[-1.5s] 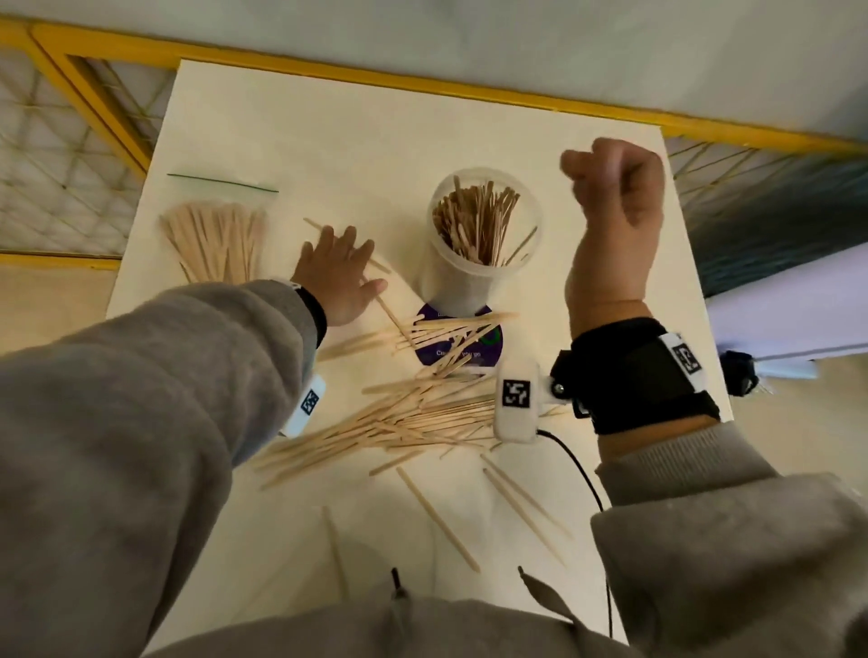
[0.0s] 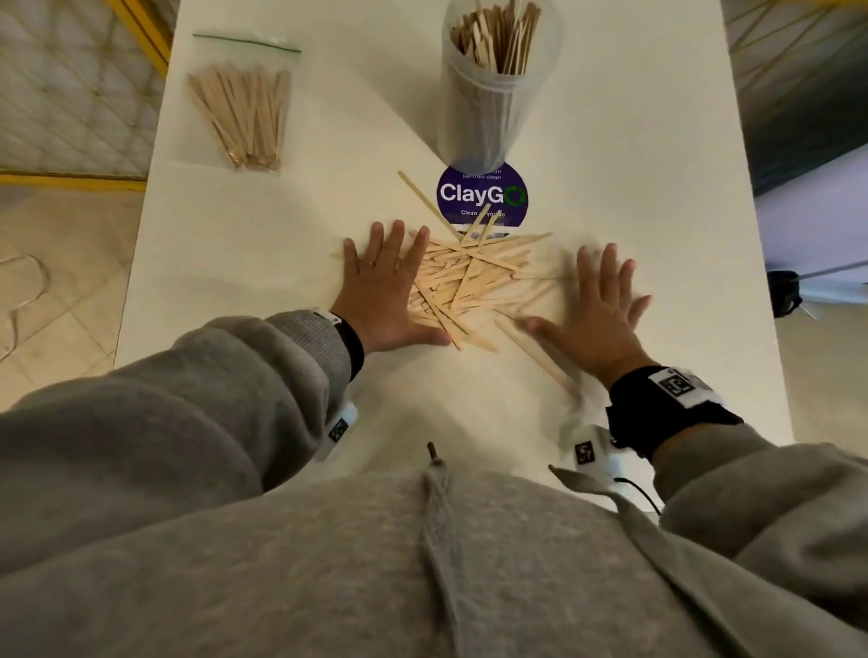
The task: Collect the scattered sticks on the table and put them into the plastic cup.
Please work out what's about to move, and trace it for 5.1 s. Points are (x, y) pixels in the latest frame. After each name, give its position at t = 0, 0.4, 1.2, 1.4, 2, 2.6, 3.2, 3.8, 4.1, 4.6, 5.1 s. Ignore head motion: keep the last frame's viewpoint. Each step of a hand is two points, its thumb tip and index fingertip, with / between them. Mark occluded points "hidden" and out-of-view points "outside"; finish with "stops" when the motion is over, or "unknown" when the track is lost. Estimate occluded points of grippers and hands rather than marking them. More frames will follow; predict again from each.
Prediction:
bunch of wooden sticks: (458, 271) (445, 277) (470, 265) (459, 270) (442, 253) (465, 172) (456, 181) (475, 178) (478, 205) (548, 93) outside
left hand: (452, 339)/(421, 228) (455, 332)/(421, 231) (456, 318)/(437, 240) (440, 292)/(439, 252) (377, 250)/(377, 239) (458, 162)/(470, 168) (478, 145)/(494, 180) (506, 181)/(494, 176) (455, 13)/(500, 85) (437, 192)/(500, 221) (442, 165)/(454, 196)
right hand: (520, 317)/(584, 250) (447, 252)/(465, 209) (485, 332)/(507, 247) (474, 300)/(476, 259) (526, 273)/(511, 260) (451, 222)/(455, 238) (452, 236)/(463, 260) (455, 234)/(463, 246) (452, 243)/(475, 254) (501, 70)/(513, 76) outside

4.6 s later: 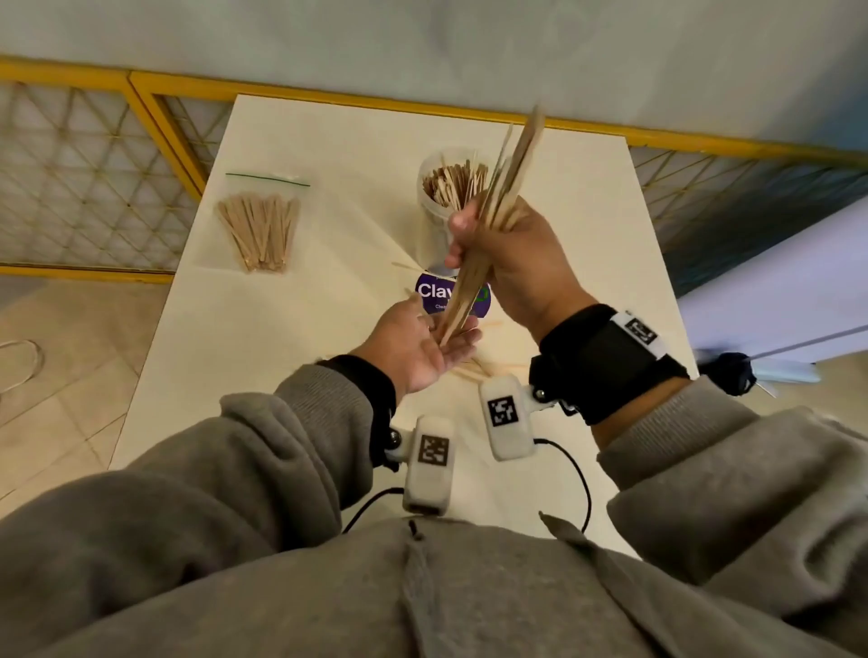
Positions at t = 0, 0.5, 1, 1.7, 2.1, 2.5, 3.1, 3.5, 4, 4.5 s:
bunch of wooden sticks: (488, 231) (539, 100) hidden hidden hidden hidden hidden hidden hidden hidden
bunch of wooden sticks: (477, 369) (477, 369) (477, 369) (429, 348) (439, 358) (438, 366) (438, 368) (436, 357) (421, 351) (451, 336)
left hand: (412, 294)/(462, 315) (417, 273)/(427, 295) (425, 288)/(412, 265) (398, 400)/(383, 333) (422, 373)/(422, 339) (425, 370)/(412, 348) (379, 363)/(384, 355) (365, 356)/(362, 363) (371, 346)/(355, 359) (358, 336)/(359, 360)
right hand: (451, 221)/(460, 224) (516, 74)/(521, 83) (513, 244)/(507, 241) (475, 420)/(505, 349) (448, 372)/(456, 351) (458, 373)/(462, 372) (483, 372)/(489, 375) (489, 354)/(493, 355) (447, 379)/(463, 365) (475, 355)/(467, 354)

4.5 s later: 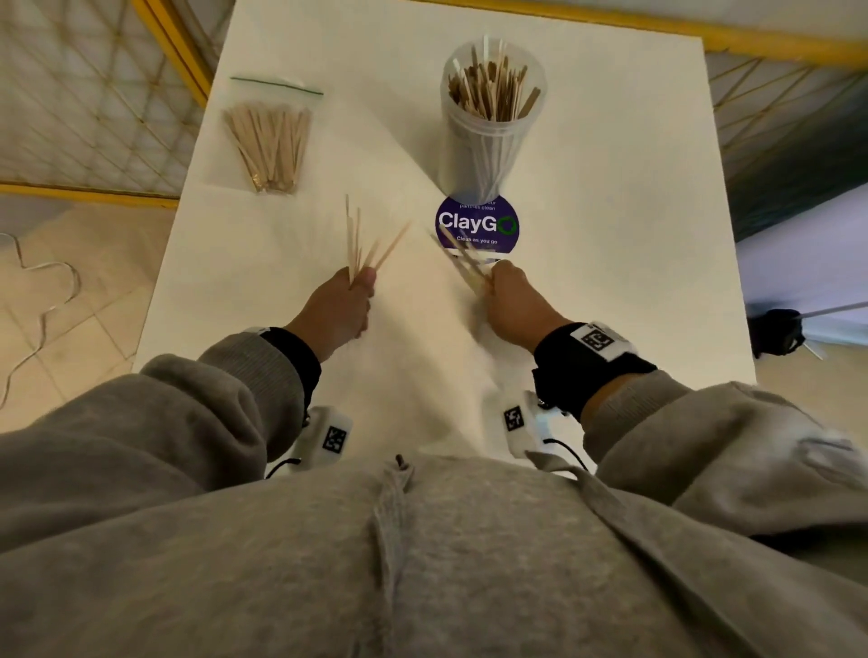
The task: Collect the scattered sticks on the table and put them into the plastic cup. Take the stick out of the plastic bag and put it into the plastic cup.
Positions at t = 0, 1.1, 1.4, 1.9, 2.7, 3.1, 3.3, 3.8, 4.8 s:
bunch of wooden sticks: (468, 265) (548, 109) (485, 162) outside hidden hidden hidden hidden hidden
clear zip plastic bag: (269, 136) (269, 136) (269, 136) (269, 136) (347, 243) (343, 242) (344, 249) (437, 287) (431, 88)
bunch of wooden sticks: (277, 147) (277, 147) (277, 147) (277, 147) (340, 234) (328, 240) (331, 248) (428, 305) (422, 94)
left hand: (370, 265)/(371, 291) (430, 218)/(471, 253) (452, 215)/(478, 220) (340, 149)/(333, 153) (340, 261)/(335, 262) (401, 304)/(389, 283) (401, 293)/(391, 296) (473, 264)/(471, 245) (351, 208)/(407, 267)
right hand: (497, 292)/(488, 292) (539, 82)/(522, 100) (458, 123)/(475, 118) outside (467, 72)/(492, 49) (473, 95)/(486, 86) (502, 144)/(506, 129) (465, 256)/(470, 277) (503, 34)/(502, 99)

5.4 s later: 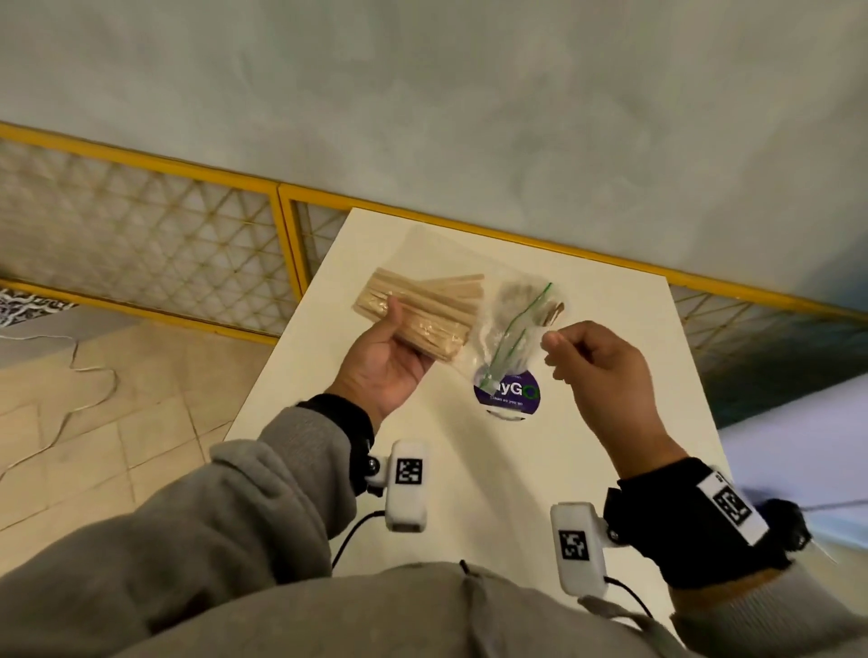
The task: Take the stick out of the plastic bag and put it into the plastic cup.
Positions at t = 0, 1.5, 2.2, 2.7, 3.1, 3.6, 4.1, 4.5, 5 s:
clear zip plastic bag: (454, 309) (460, 373) (469, 362) (416, 332) (408, 332) (412, 335) (460, 368) (463, 387) (463, 380)
bunch of wooden sticks: (425, 307) (462, 369) (506, 392) (602, 235) (539, 303) hidden hidden hidden hidden
bunch of wooden sticks: hidden hidden (443, 358) (394, 345) (388, 343) (392, 345) (447, 356) (467, 387) (489, 405)
left hand: (401, 295)/(422, 297) (456, 365)/(453, 357) (456, 353)/(459, 350) (397, 334)/(393, 335) (390, 333)/(388, 331) (394, 334)/(392, 335) (454, 340)/(461, 351) (468, 370)/(458, 364) (453, 358)/(454, 348)
right hand: (551, 331)/(549, 349) (470, 385)/(462, 389) (499, 403)/(492, 399) (577, 239)/(577, 242) (549, 267)/(559, 246) (507, 308)/(512, 301) (471, 369)/(458, 366) (453, 410)/(451, 400) (476, 416)/(474, 410)

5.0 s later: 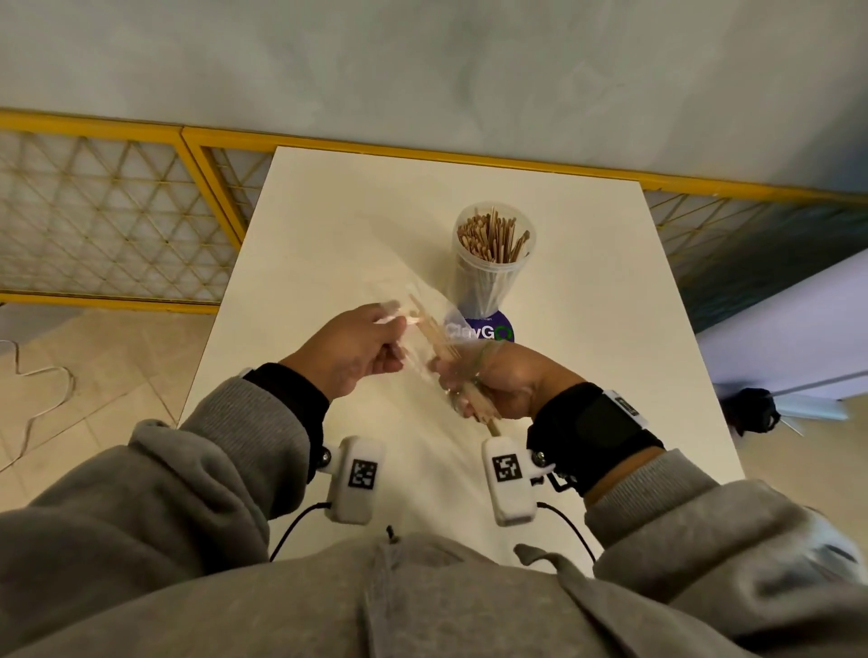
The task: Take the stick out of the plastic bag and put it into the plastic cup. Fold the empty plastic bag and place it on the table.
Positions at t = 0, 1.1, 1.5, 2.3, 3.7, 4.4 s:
clear zip plastic bag: (423, 339) (391, 358) (391, 358) (394, 407) (411, 438) (359, 352)
left hand: (407, 317)/(408, 305) (358, 366)/(355, 350) (354, 399)/(337, 357) (371, 464)/(364, 421) (406, 409)/(375, 350) (332, 436)/(329, 395)
right hand: (441, 378)/(437, 373) (512, 189)/(504, 172) (463, 254)/(473, 223) (451, 382)/(462, 356) (437, 415)/(475, 391) (362, 442)/(376, 403)

